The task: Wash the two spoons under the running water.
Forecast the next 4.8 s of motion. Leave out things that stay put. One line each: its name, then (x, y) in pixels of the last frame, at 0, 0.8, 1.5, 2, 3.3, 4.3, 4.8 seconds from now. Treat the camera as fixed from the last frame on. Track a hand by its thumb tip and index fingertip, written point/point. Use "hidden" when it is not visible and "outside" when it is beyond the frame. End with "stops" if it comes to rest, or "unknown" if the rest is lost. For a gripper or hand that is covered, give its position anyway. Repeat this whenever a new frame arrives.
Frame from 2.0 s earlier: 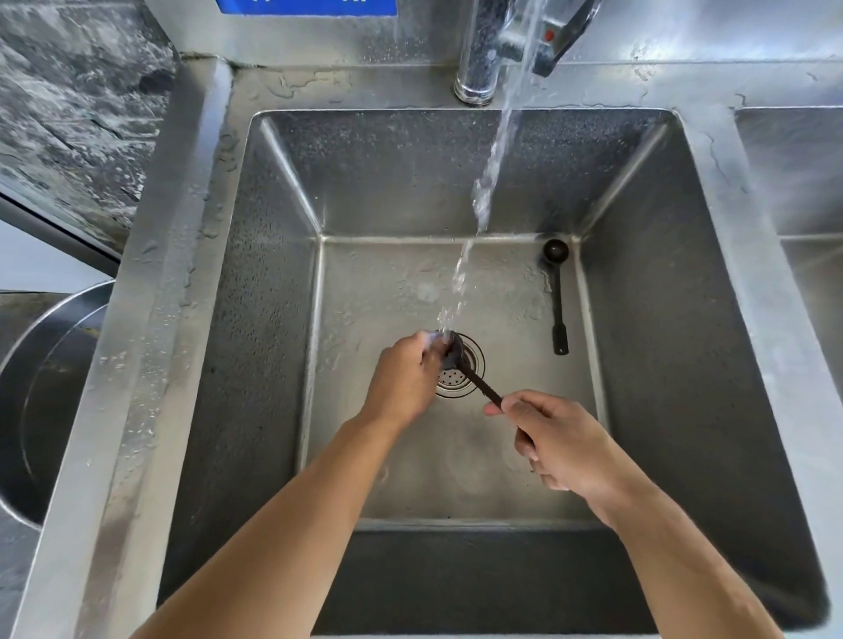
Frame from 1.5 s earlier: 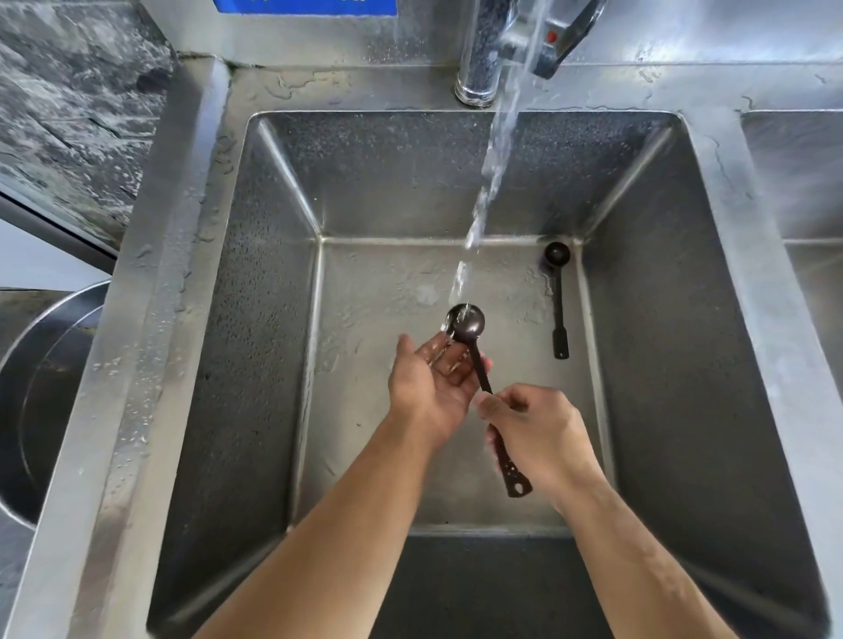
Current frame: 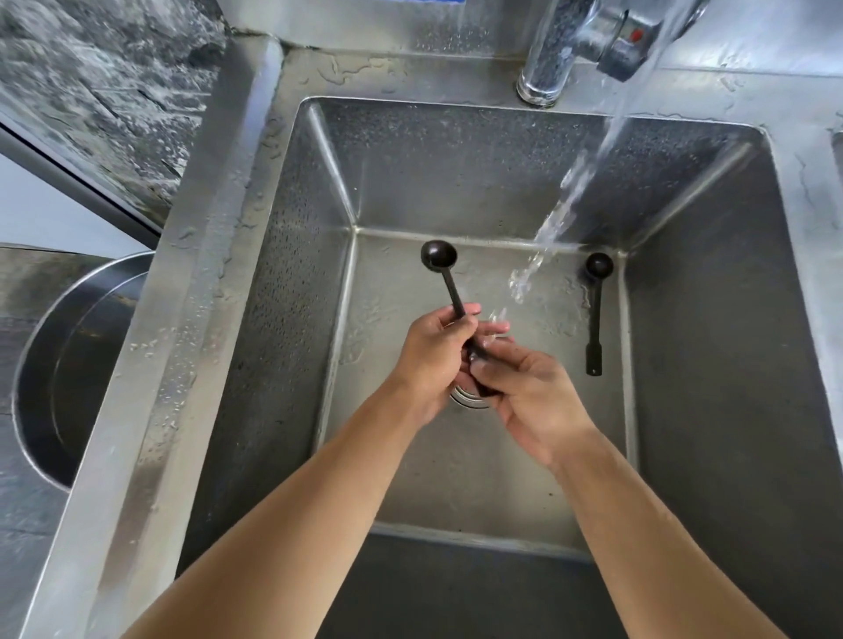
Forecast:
dark long-handled measuring spoon: (461, 316) (487, 378) (537, 410) (539, 427) (493, 408) (503, 388) (554, 396)
left hand: (469, 313)/(481, 312) (477, 335)/(496, 351) (477, 340)/(479, 353) (467, 375)/(488, 349) (463, 334)/(463, 351) (468, 339)/(494, 347) (528, 388)/(543, 383)
right hand: (472, 368)/(460, 349) (492, 378)/(476, 390) (534, 414)/(511, 416) (529, 420)/(526, 440) (501, 414)/(479, 418) (494, 394)/(482, 396) (548, 416)/(531, 392)

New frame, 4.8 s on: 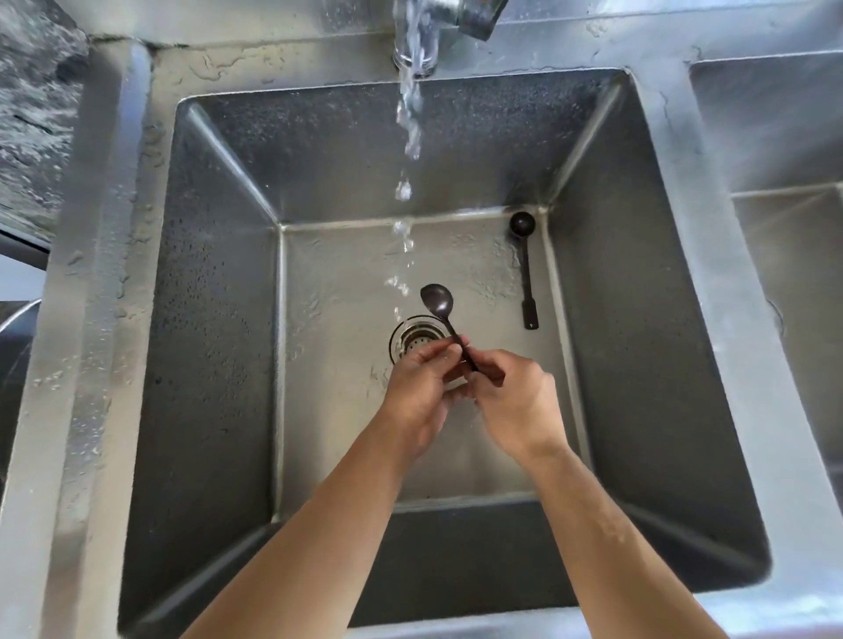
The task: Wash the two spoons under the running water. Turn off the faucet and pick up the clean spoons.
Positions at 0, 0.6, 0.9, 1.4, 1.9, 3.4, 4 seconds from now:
dark long-handled measuring spoon: (465, 352) (511, 327) (512, 317) (504, 282) (498, 275) stops
left hand: (459, 350)/(471, 343) (508, 326)/(515, 321) (512, 313)/(509, 310) (502, 271)/(501, 268) (493, 263)/(497, 258) (411, 393)/(402, 374) (365, 275)/(347, 251)
right hand: (478, 373)/(461, 354) (529, 340)/(517, 343) (524, 331)/(512, 341) (513, 304)/(507, 310) (512, 290)/(504, 296) (459, 355)/(482, 331) (485, 267)/(506, 240)

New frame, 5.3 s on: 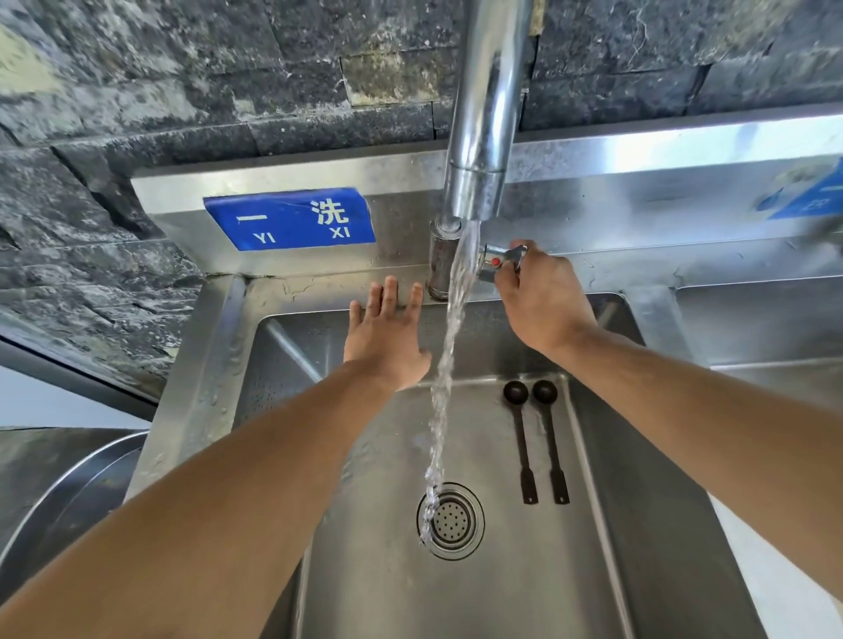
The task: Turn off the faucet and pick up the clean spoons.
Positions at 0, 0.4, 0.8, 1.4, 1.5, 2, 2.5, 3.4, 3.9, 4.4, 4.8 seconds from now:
dark long-handled measuring spoon: (522, 443) (522, 443) (522, 443) (522, 443) (522, 443) (522, 443) (522, 443) (523, 438) (523, 439) (505, 455) (454, 499)
dark long-handled measuring spoon: (552, 443) (552, 443) (552, 443) (552, 443) (552, 443) (552, 443) (552, 443) (549, 438) (545, 442) (550, 462) (559, 514)
left hand: (423, 345)/(415, 277) (421, 346)/(413, 276) (415, 346)/(413, 277) (417, 345)/(415, 277) (418, 345)/(416, 278) (438, 375)/(424, 304) (484, 446)/(480, 413) (525, 448)/(515, 454) (521, 451)/(518, 460) (492, 466)/(493, 468) (443, 509)/(447, 510)
right hand: (510, 259)/(511, 263) (507, 254)/(508, 269) (504, 257)/(507, 263) (505, 256)/(508, 266) (505, 257)/(509, 268) (492, 326)/(514, 285) (550, 417)/(559, 391) (555, 450)/(560, 445) (553, 454)/(556, 452) (562, 473)/(562, 459) (573, 533)/(567, 518)

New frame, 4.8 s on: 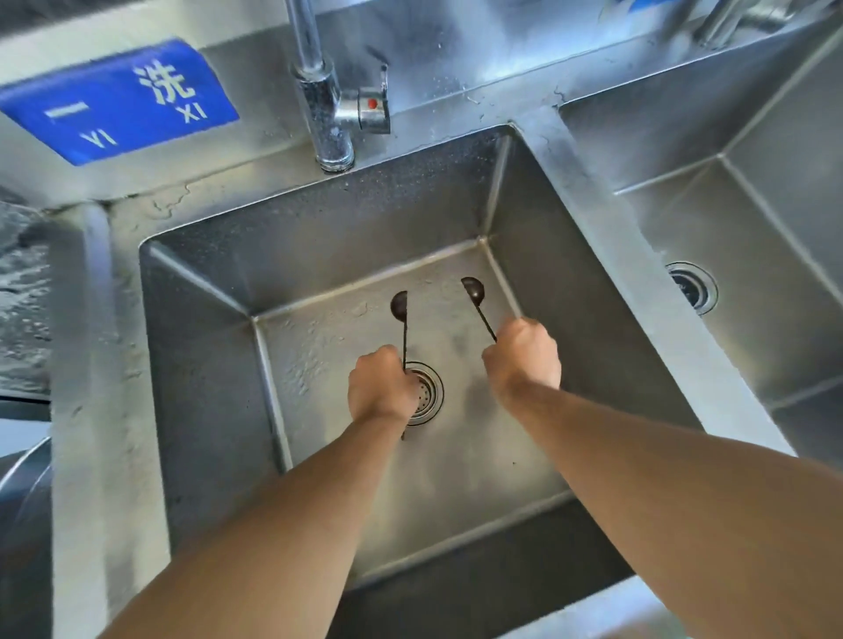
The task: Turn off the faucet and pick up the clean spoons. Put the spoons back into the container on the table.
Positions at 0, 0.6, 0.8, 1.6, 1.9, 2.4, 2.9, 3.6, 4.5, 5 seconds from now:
dark long-handled measuring spoon: (404, 361) (414, 375) (473, 378) outside hidden hidden hidden hidden hidden hidden
dark long-handled measuring spoon: (498, 343) (520, 389) (582, 413) outside hidden hidden hidden hidden hidden hidden
left hand: (398, 374)/(401, 375) (426, 386)/(417, 386) (482, 393)/(473, 392) outside unknown
right hand: (512, 352)/(505, 344) (533, 398)/(523, 422) (587, 417)/(579, 443) outside unknown

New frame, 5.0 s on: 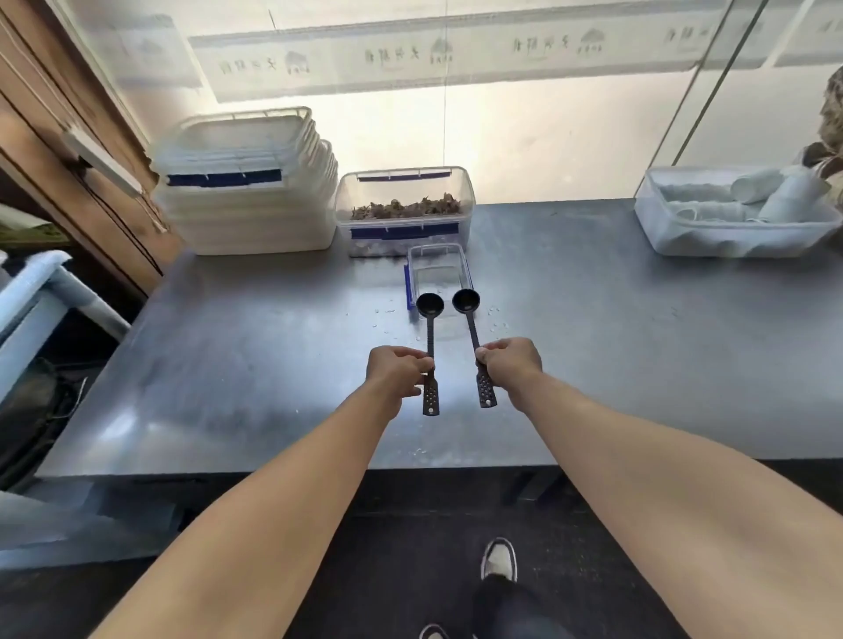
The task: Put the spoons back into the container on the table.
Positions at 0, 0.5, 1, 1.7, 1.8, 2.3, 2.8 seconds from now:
dark long-handled measuring spoon: (431, 354) (427, 289) (427, 281) (428, 276) stops
dark long-handled measuring spoon: (477, 348) (463, 289) (455, 279) stops
left hand: (430, 363)/(427, 358) (429, 301)/(425, 298) (428, 288)/(425, 286) (425, 280)/(420, 281) (424, 280)/(421, 280) (427, 282)/(429, 282) (424, 282)/(429, 285)
right hand: (480, 352)/(479, 353) (467, 293)/(469, 295) (458, 281)/(457, 284) stops

